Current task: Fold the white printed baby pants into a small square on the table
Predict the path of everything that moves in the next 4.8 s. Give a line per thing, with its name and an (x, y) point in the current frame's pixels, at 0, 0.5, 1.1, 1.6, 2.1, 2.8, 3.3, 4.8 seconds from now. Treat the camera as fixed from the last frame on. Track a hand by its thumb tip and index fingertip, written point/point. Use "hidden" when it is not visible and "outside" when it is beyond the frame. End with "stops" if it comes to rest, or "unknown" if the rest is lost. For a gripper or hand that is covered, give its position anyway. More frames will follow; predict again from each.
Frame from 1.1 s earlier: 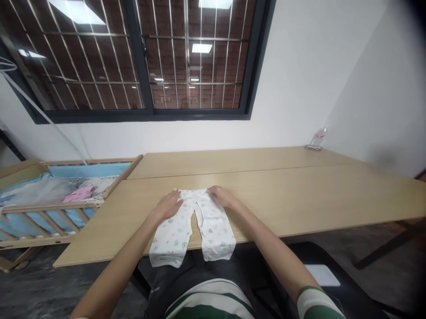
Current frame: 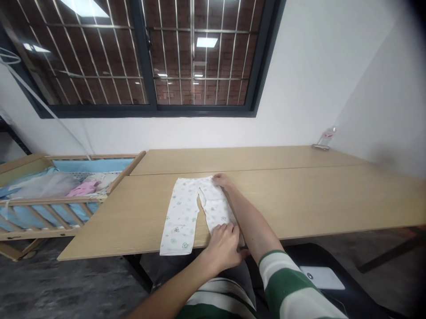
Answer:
white printed baby pants: (197, 210) (197, 209) (186, 211) (182, 217) (182, 214) (182, 214) (182, 214) (196, 215)
left hand: (247, 248)/(237, 235) (235, 237)/(235, 236) (189, 234)/(186, 244) (169, 244)/(164, 256) (186, 262)/(184, 243) (182, 260)/(186, 240) (176, 255)/(184, 241) (181, 251)/(189, 246)

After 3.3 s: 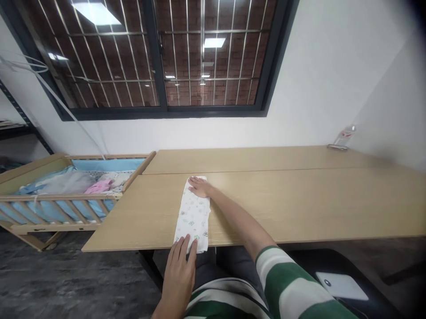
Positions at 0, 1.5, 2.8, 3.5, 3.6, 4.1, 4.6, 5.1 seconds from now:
white printed baby pants: (194, 214) (208, 216) (209, 205) (206, 204) (206, 204) (206, 204) (206, 205) (207, 211)
left hand: (189, 256)/(196, 241) (194, 251)/(202, 246) (204, 194)/(199, 188) (221, 235)/(213, 219) (222, 235)/(213, 218) (221, 235)/(213, 217) (197, 220)/(199, 220) (196, 218)/(196, 218)
right hand: (188, 187)/(188, 179) (226, 249)/(212, 247) (212, 186)/(211, 178) (194, 212)/(186, 204) (194, 206)/(187, 198) (197, 190)/(195, 182) (216, 224)/(212, 212) (221, 220)/(216, 218)

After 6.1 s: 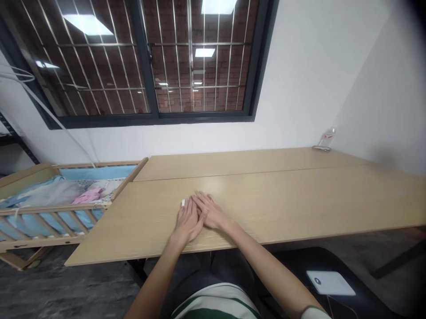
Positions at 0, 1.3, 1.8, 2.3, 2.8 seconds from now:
left hand: (204, 211)/(194, 198) (186, 209)/(191, 204) (187, 208)/(183, 203) (189, 218)/(187, 213) (209, 228)/(202, 218)
right hand: (197, 209)/(193, 196) (208, 210)/(201, 203) (201, 191)/(202, 183) (199, 191)/(200, 188) (187, 218)/(180, 211)

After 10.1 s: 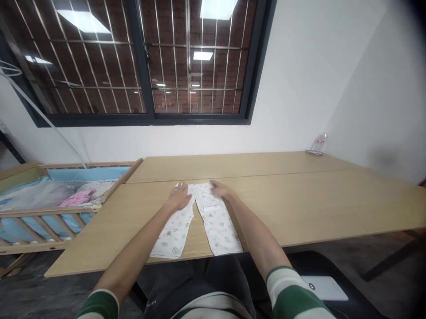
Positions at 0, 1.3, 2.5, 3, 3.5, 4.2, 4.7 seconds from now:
white printed baby pants: (198, 213) (187, 215) (175, 217) (175, 217) (175, 217) (191, 219) (189, 221)
left hand: (193, 193)/(190, 186) (214, 231)/(211, 238) (177, 264)/(173, 244) (177, 269)/(177, 251) (177, 268)/(178, 250) (200, 269)/(198, 250) (174, 260)/(183, 256)
right hand: (211, 188)/(209, 181) (204, 178)/(209, 180) (156, 215)/(152, 206) (165, 243)/(156, 230) (181, 195)/(178, 188) (196, 190)/(193, 181) (202, 268)/(192, 240)

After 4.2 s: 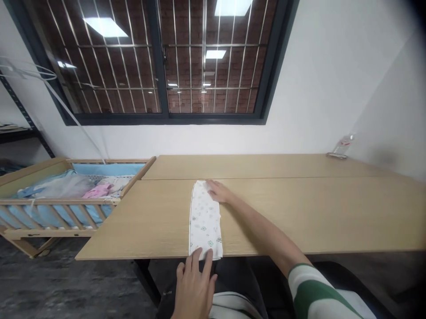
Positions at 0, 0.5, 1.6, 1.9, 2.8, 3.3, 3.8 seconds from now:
white printed baby pants: (205, 219) (205, 221) (207, 207) (206, 207) (205, 216) stops
left hand: (213, 270)/(212, 250) (187, 259)/(197, 255) (197, 188)/(195, 186) (199, 191)/(196, 187) (211, 247)/(208, 234) stops
right hand: (209, 191)/(205, 181) (216, 269)/(206, 241) (211, 189)/(213, 183) (211, 192)/(213, 189) (190, 237)/(179, 228) (194, 214)/(189, 203) (195, 205)/(191, 194)

